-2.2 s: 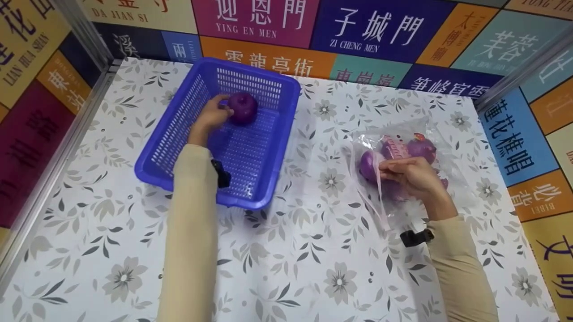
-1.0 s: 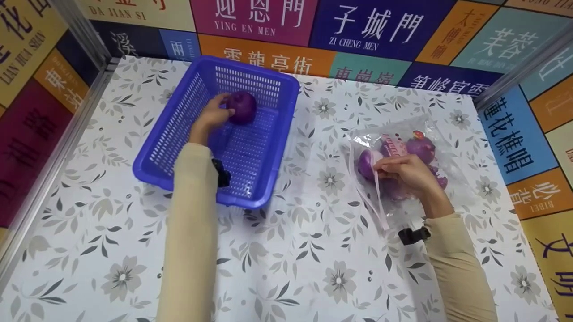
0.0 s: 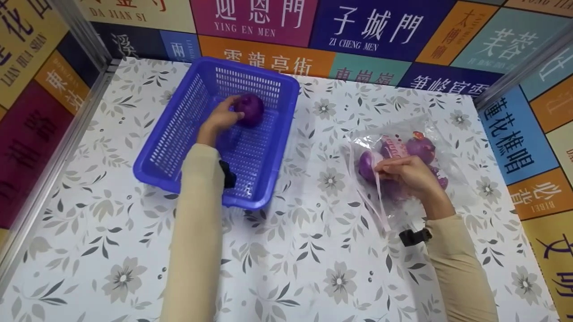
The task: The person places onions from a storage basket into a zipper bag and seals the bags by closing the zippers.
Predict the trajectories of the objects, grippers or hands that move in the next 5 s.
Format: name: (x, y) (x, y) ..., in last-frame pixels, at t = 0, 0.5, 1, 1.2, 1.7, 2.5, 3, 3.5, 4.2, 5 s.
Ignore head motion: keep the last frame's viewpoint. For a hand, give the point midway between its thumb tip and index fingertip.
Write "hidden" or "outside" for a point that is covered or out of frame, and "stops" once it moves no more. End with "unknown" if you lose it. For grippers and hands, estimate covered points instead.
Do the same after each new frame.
purple onion: (249, 109) (257, 112) (264, 113) (264, 114) (264, 114) (263, 118) (261, 122) (260, 125) stops
left hand: (247, 103) (253, 105) (258, 106) (260, 106) (261, 106) (259, 108) (259, 109) (257, 115) stops

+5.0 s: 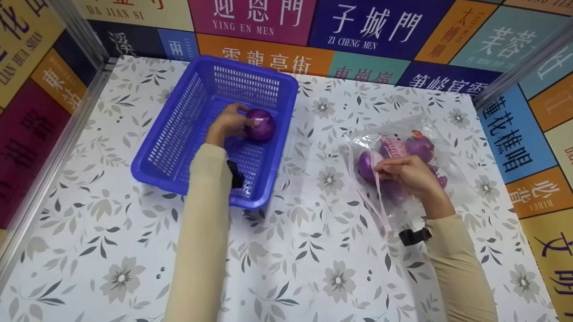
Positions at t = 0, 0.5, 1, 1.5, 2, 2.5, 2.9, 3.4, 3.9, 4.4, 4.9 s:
purple onion: (259, 125) (259, 125) (259, 125) (258, 125) (253, 122) (252, 112) (255, 105) (262, 100) (269, 97) (280, 98) (294, 101)
left hand: (260, 115) (261, 116) (261, 116) (260, 115) (255, 112) (252, 103) (254, 97) (260, 90) (268, 89) (280, 89) (293, 93)

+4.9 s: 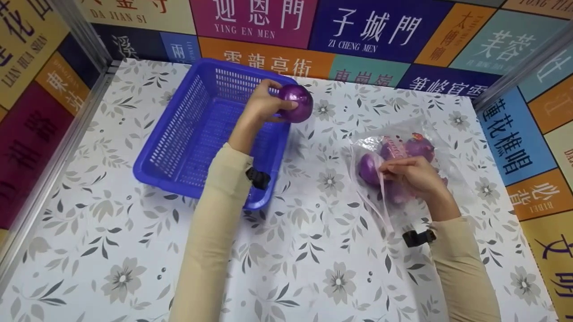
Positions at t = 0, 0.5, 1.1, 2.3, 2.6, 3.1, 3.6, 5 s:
purple onion: (295, 103) (309, 107) (321, 118) (339, 134) (343, 139) (348, 149) (350, 162) (355, 178)
left hand: (294, 95) (309, 98) (323, 109) (340, 124) (344, 130) (350, 140) (352, 151) (356, 164)

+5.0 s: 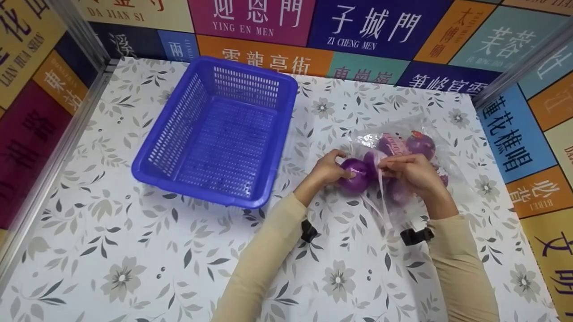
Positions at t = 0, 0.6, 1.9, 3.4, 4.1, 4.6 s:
purple onion: (355, 176) (359, 177) (367, 179) (380, 186) (380, 191) (380, 191)
left hand: (356, 162) (357, 166) (363, 170) (373, 174) (369, 175) (369, 175)

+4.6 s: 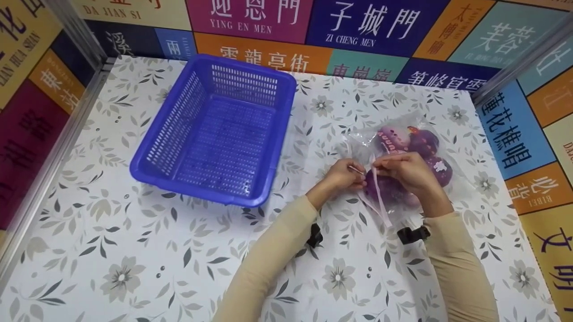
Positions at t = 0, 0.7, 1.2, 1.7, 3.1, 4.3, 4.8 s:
clear zipper bag of onions: (406, 165) (404, 167) (402, 167) (402, 167) (402, 168) (394, 157) (393, 154)
left hand: (368, 173) (342, 142) (341, 140) (342, 145) stops
right hand: (382, 158) (384, 161) (385, 167) (385, 168) (387, 174) (389, 170) (392, 166)

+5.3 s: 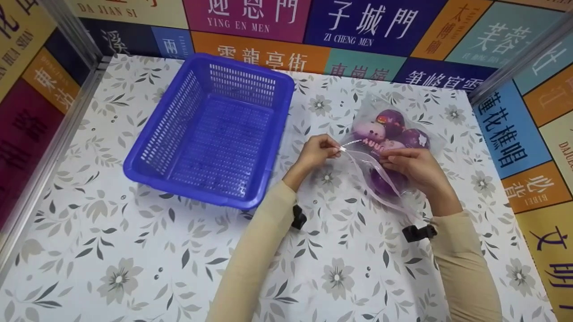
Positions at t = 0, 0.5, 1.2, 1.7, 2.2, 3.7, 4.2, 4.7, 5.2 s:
right hand: (389, 152) (371, 143) (359, 139) (352, 144) (352, 144) (356, 150) (355, 149) (355, 148) (361, 151)

